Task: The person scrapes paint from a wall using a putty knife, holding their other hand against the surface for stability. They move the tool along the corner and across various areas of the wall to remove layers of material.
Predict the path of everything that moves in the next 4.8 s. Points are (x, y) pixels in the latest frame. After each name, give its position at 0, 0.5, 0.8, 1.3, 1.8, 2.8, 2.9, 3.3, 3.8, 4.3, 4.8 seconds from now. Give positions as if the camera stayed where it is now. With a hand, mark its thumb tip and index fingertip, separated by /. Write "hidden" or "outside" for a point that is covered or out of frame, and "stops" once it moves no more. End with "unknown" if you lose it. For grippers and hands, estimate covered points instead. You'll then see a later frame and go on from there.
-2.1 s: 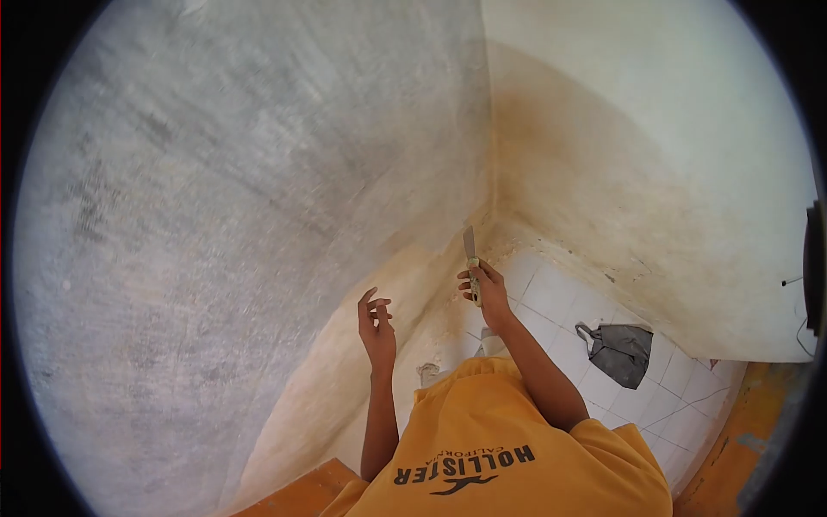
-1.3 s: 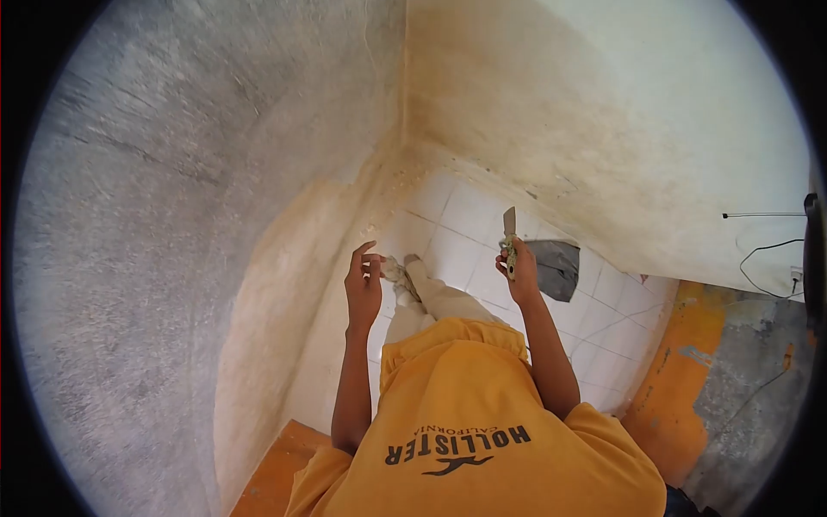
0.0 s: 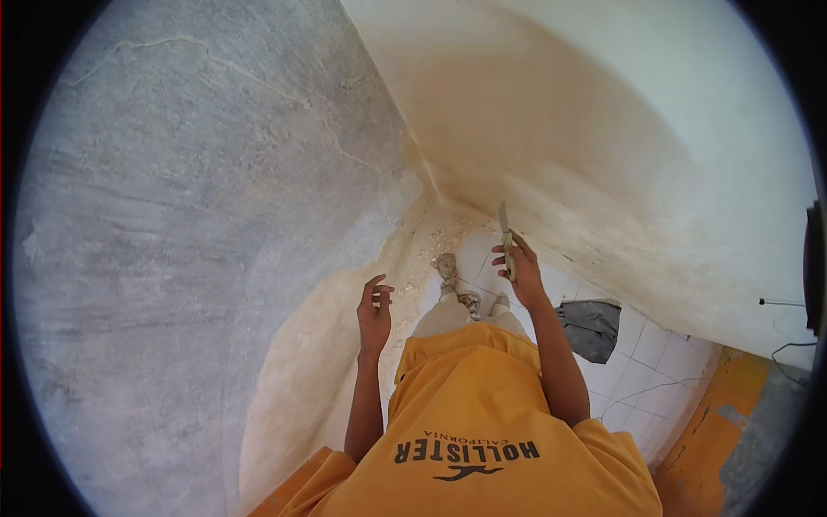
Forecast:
putty knife with green patterned handle: (507, 240) (459, 240) (428, 198) (410, 153) (409, 149) (409, 152) (401, 160) (405, 153) (408, 148) (410, 144) (406, 153)
left hand: (386, 292)/(384, 277) (341, 233)/(335, 214) (355, 227)/(344, 199) (359, 231)/(348, 202) unknown
right hand: (510, 246)/(505, 229) (462, 244)/(457, 237) (427, 200)/(425, 196) (410, 153)/(411, 153) (409, 149)/(409, 149) (408, 152)/(409, 151) (401, 160)/(402, 158) (403, 154)/(404, 154) stops

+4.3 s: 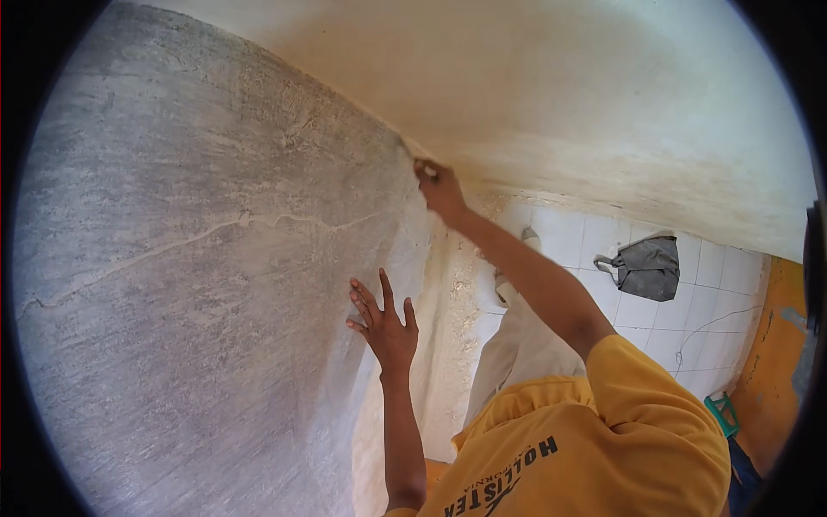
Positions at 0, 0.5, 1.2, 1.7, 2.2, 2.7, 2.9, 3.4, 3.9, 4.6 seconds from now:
putty knife with green patterned handle: (417, 162) (417, 176) (412, 171) (412, 166) (415, 171) (390, 198) (406, 210) (107, 109) hidden hidden
right hand: (415, 170)/(415, 169) (416, 178)/(419, 173) (412, 170)/(413, 166) (415, 165)/(415, 161) (416, 168)/(416, 163) (393, 207)/(385, 181) (414, 233)/(402, 196) (107, 125)/(110, 81) unknown

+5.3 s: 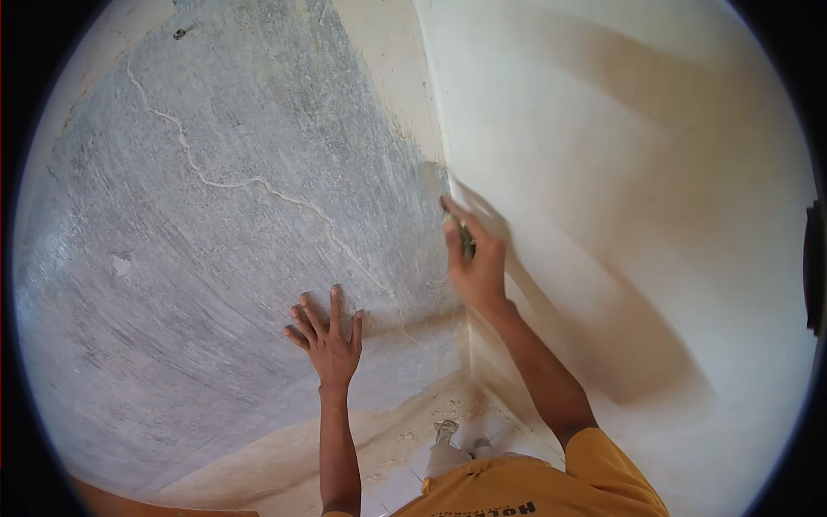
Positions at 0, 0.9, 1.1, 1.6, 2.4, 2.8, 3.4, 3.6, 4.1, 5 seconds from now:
putty knife with green patterned handle: (450, 216) (451, 229) (457, 217) (453, 221) (453, 217) (450, 226) (459, 206) (450, 250) (458, 227) (456, 214)
right hand: (450, 223)/(450, 199) (452, 238)/(450, 214) (458, 227)/(457, 204) (453, 230)/(454, 206) (450, 228)/(453, 203) (453, 230)/(454, 205) (459, 216)/(459, 193) (452, 263)/(450, 241) (460, 249)/(459, 218) (457, 228)/(454, 197)

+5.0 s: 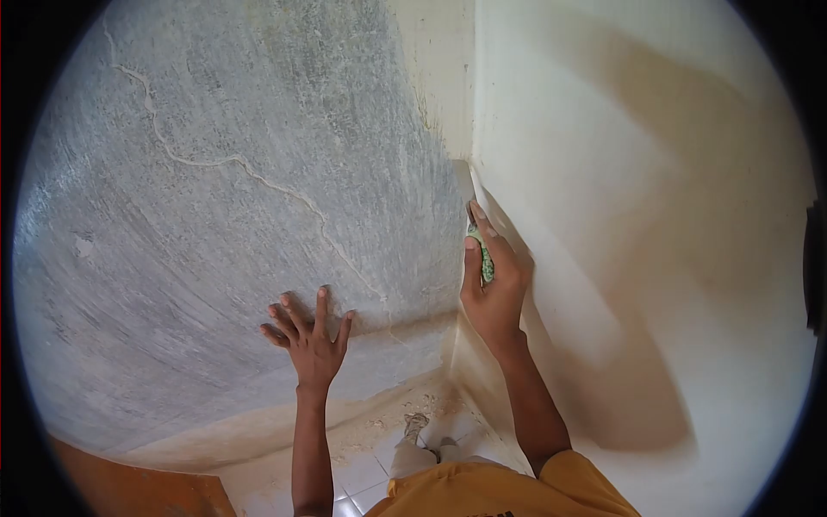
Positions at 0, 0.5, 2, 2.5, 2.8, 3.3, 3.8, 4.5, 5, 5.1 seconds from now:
putty knife with green patterned handle: (474, 230) (470, 246) (481, 227) (484, 220) (484, 245) (485, 216) (480, 243) (483, 214) (480, 237) (474, 239)
right hand: (472, 245)/(476, 209) (472, 254)/(476, 218) (482, 240)/(488, 206) (485, 235)/(490, 201) (484, 255)/(487, 225) (485, 233)/(487, 203) (478, 258)/(481, 227) (484, 232)/(490, 200) (479, 248)/(483, 214) (473, 247)/(480, 211)

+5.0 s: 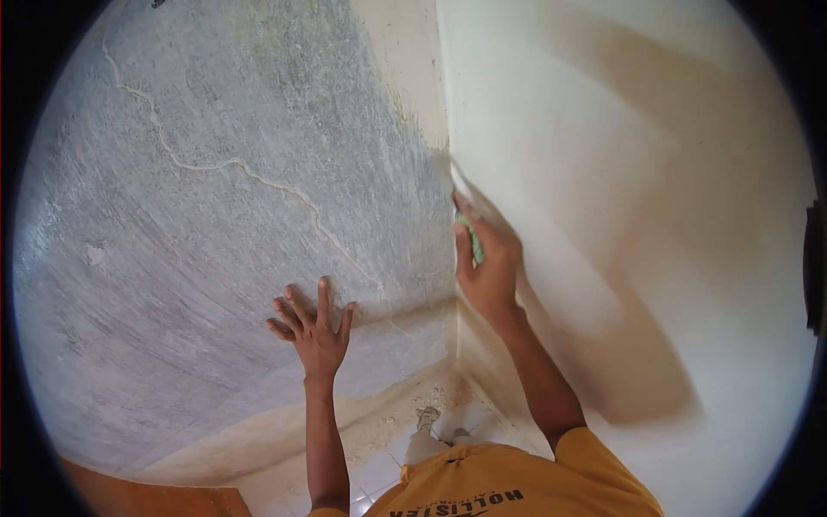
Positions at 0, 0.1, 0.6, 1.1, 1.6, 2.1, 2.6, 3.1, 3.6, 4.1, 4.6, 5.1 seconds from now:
putty knife with green patterned handle: (461, 215) (456, 217) (455, 211) (452, 213) (457, 180) (453, 223) (456, 204) (456, 213) (460, 176) (450, 220) (449, 207) (448, 226)
right hand: (462, 225)/(462, 193) (456, 225)/(458, 190) (455, 227)/(455, 191) (453, 225)/(454, 190) (459, 196)/(460, 159) (452, 236)/(455, 200) (456, 219)/(459, 182) (456, 226)/(459, 191) (463, 189)/(465, 149) (451, 231)/(454, 196) (449, 222)/(453, 183) (448, 232)/(450, 196)

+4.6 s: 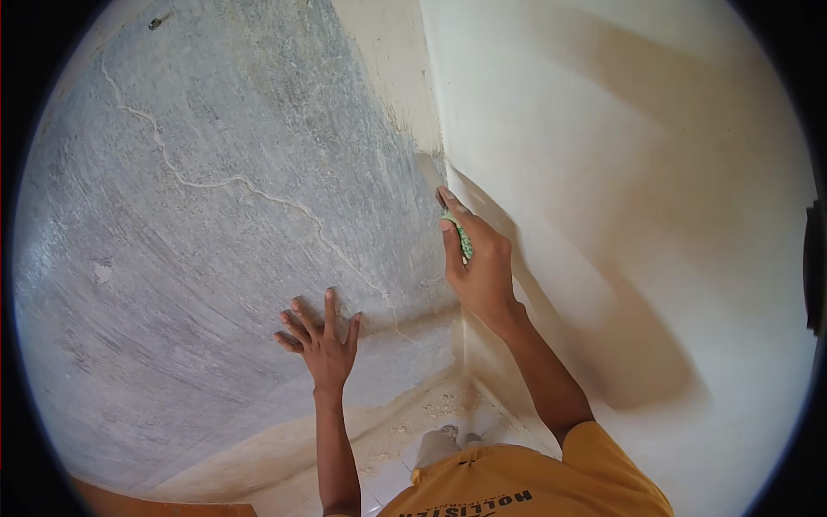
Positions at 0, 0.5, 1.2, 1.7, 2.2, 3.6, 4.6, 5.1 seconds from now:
putty knife with green patterned handle: (447, 212) (447, 231) (450, 217) (447, 228) (450, 211) (436, 209) (437, 212) (441, 213)
right hand: (448, 227)/(449, 189) (447, 236)/(448, 202) (452, 230)/(451, 193) (450, 242)/(446, 208) (453, 225)/(449, 188) (438, 220)/(436, 183) (437, 224)/(441, 194) (440, 228)/(443, 197)

